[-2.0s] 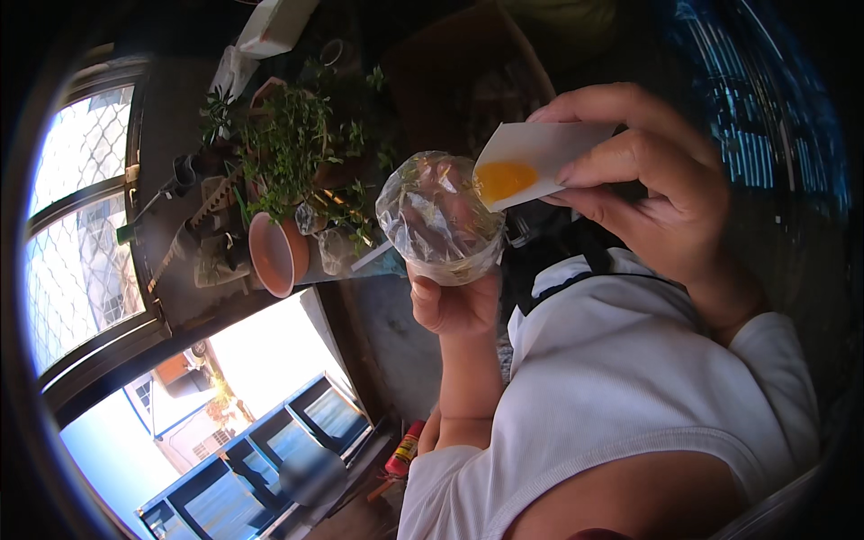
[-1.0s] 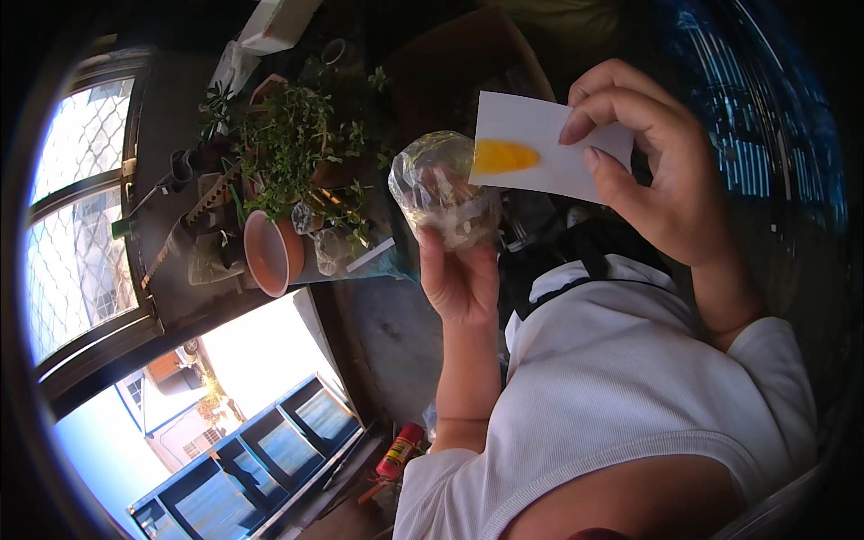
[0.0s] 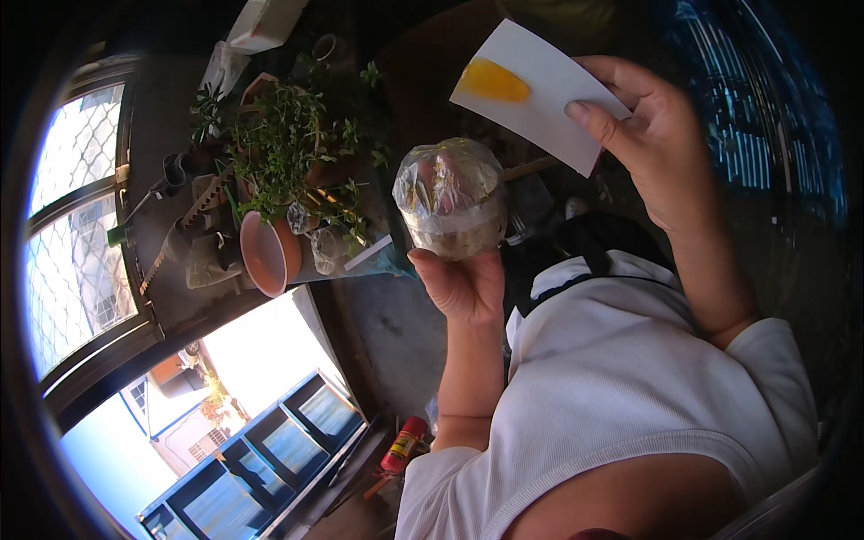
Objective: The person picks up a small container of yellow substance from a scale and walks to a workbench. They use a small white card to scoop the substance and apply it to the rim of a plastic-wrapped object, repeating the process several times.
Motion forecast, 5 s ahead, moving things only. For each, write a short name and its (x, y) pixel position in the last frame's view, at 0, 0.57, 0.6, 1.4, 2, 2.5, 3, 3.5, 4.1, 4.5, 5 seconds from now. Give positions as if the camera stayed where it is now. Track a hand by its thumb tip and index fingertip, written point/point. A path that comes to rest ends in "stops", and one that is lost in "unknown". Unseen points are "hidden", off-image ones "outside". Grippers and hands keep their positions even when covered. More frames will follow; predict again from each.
clear plastic cut-bottle container: (450, 198) (454, 207) (455, 208) (448, 231) (441, 236) (451, 236) (454, 240) (452, 234) (467, 243) (471, 252) (476, 258)
white card with yellow smear: (540, 97) (510, 131) (507, 133) (513, 164) (505, 196) (504, 218) (510, 175) (540, 132) (524, 157) (517, 186) (519, 194)
left hand: (404, 251)/(417, 174) (421, 262)/(427, 176) (420, 263)/(427, 177) (446, 281)/(423, 192) (448, 285)/(422, 193) (483, 273)/(442, 197) (497, 261)/(456, 195) (414, 314)/(426, 191) (441, 321)/(428, 200) (450, 325)/(434, 211) (459, 340)/(447, 221)
right hand: (574, 104)/(563, 73) (544, 136)/(534, 109) (542, 140)/(531, 112) (539, 186)/(535, 166) (533, 197)/(536, 185) (531, 218)/(528, 205) (533, 194)/(532, 173) (561, 161)/(555, 128) (543, 175)/(547, 158) (538, 190)/(540, 176) (538, 202)/(540, 188)

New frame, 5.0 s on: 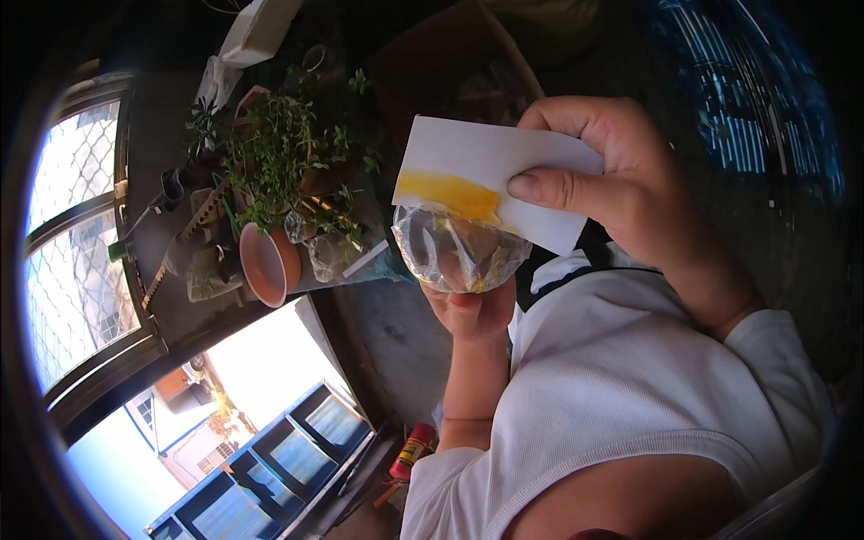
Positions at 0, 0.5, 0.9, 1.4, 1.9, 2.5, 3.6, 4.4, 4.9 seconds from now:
clear plastic cut-bottle container: (460, 250) (445, 214) (446, 218) (454, 217) (448, 217) (457, 239) (467, 244) (464, 235) (472, 234)
white card with yellow smear: (495, 180) (513, 111) (519, 104) (509, 79) (527, 91) (513, 129) (528, 117) (532, 109) (541, 96)
left hand: (446, 333)/(431, 215) (395, 291)/(413, 182) (430, 294)/(414, 198) (449, 271)/(430, 194) (446, 270)/(437, 178) (492, 271)/(450, 200) (461, 315)/(439, 189) (475, 297)/(429, 199) (492, 303)/(435, 197)
right hand: (514, 186)/(517, 173) (560, 123)/(522, 101) (568, 111)/(531, 89) (554, 110)/(530, 102) (532, 153)/(522, 136) (503, 182)/(500, 150) (526, 163)/(520, 139) (538, 156)/(527, 126) (546, 140)/(538, 113)

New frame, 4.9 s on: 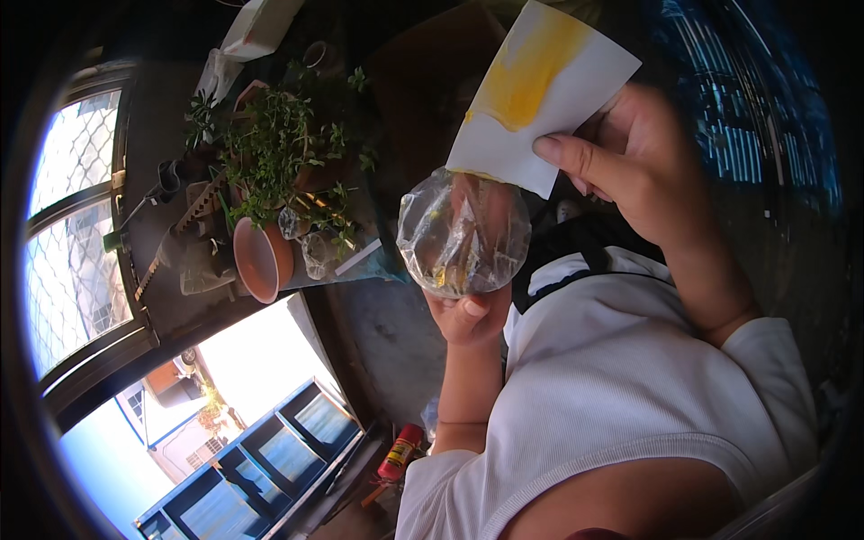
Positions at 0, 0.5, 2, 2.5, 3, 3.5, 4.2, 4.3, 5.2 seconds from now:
clear plastic cut-bottle container: (463, 234) (470, 229) (412, 201) (397, 213) (409, 220) (399, 234) (408, 240) stops
white card with yellow smear: (536, 99) (561, 89) (505, 128) (478, 147) (519, 136) (508, 155) (517, 148) (518, 149) (507, 154)
left hand: (481, 303)/(428, 196) (489, 305)/(446, 189) (413, 229)/(411, 180) (432, 235)/(425, 187) (415, 251)/(404, 193) (457, 238)/(422, 201) (465, 248)/(447, 198) (465, 248)/(447, 198) (459, 238)/(445, 194)
right hand: (539, 142)/(532, 115) (562, 145)/(549, 109) (502, 170)/(495, 144) (485, 186)/(479, 160) (525, 182)/(519, 163) (525, 198)/(510, 172) (537, 185)/(517, 163) (538, 186)/(518, 164) (534, 183)/(521, 179)

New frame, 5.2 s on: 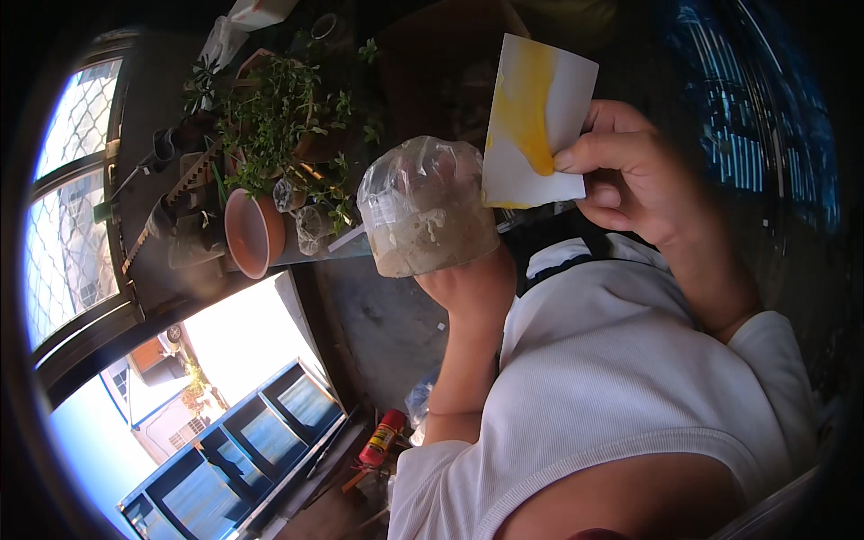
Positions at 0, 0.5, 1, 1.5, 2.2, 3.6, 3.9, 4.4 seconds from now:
clear plastic cut-bottle container: (427, 207) (414, 199) (397, 251) (392, 245) (379, 269) (615, 334) (738, 406) (783, 408)
white card with yellow smear: (539, 123) (553, 77) (527, 96) hidden hidden hidden hidden hidden
open brown cardboard box: (439, 74) (439, 74) (439, 74) (439, 74) (451, 105) (535, 166) (535, 166) hidden
left hand: (472, 211)/(464, 162) (465, 212)/(436, 183) (411, 268)/(390, 244) (396, 275)/(381, 243) (364, 323)/(365, 275) (591, 312)/(638, 305) (745, 390)/(750, 398) (802, 387)/(792, 403)
right hand: (564, 154)/(550, 150) (576, 106)/(568, 114) (536, 111)/(533, 114) (528, 102)/(535, 101) (560, 149)/(551, 143) (688, 417)/(661, 415) (714, 522)/(727, 505) unknown

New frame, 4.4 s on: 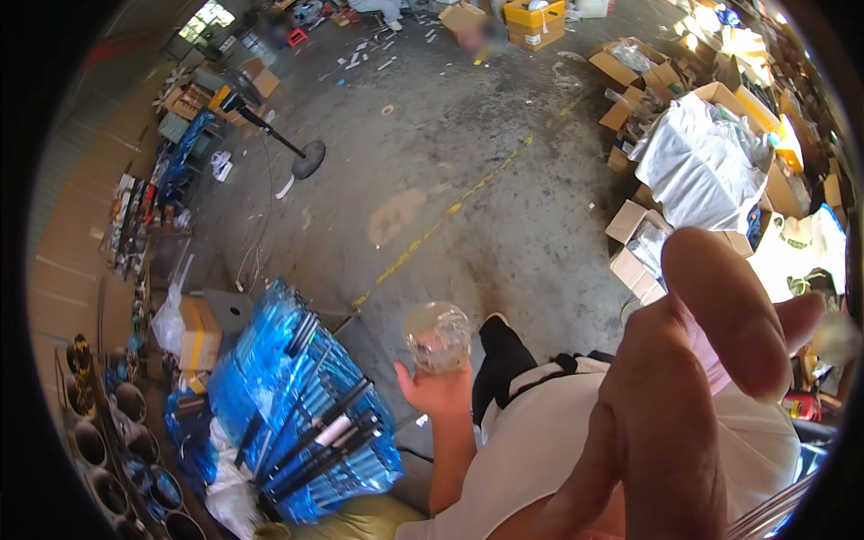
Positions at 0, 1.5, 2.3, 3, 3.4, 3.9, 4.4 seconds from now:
clear plastic cut-bottle container: (437, 337) outside outside outside outside outside outside
left hand: (391, 370)/(416, 335) outside outside outside outside outside outside
right hand: (785, 305)/(739, 339) outside outside outside outside outside outside

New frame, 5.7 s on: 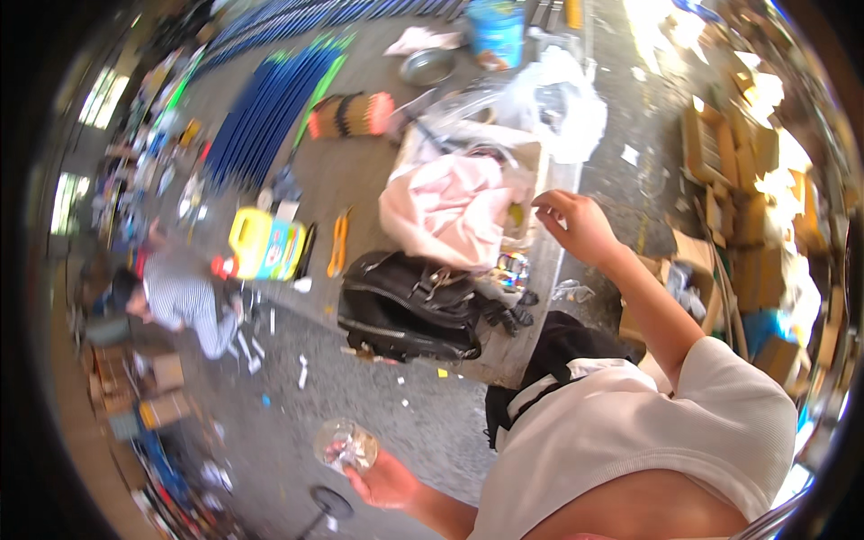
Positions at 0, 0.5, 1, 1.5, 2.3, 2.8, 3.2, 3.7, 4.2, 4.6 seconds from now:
clear plastic cut-bottle container: (346, 447) (402, 387) (601, 206) (572, 120) (635, 93) (659, 99) (588, 96) (614, 62) (656, 57) (678, 34)
small white cloth wipe: hidden (563, 58) (563, 58) (563, 58) (549, 83) (563, 63) (647, 73) (668, 75) (716, 13) (719, 14)
left hand: (346, 472)/(329, 447) (403, 429)/(378, 390) (619, 237)/(579, 201) (594, 138)/(554, 118) (664, 96)/(630, 102) (677, 105)/(659, 104) (603, 120)/(605, 103) (622, 83)/(624, 71) (660, 58)/(651, 51) (684, 34)/(671, 30)
right hand: (549, 214)/(543, 205) (652, 214)/(651, 208) (676, 129)/(673, 124) (589, 73)/(583, 67) (555, 81)/(551, 80) (565, 61)/(556, 55) (647, 69)/(639, 67) (677, 82)/(668, 71) (723, 20)/(721, 16) (726, 14)/(724, 11)

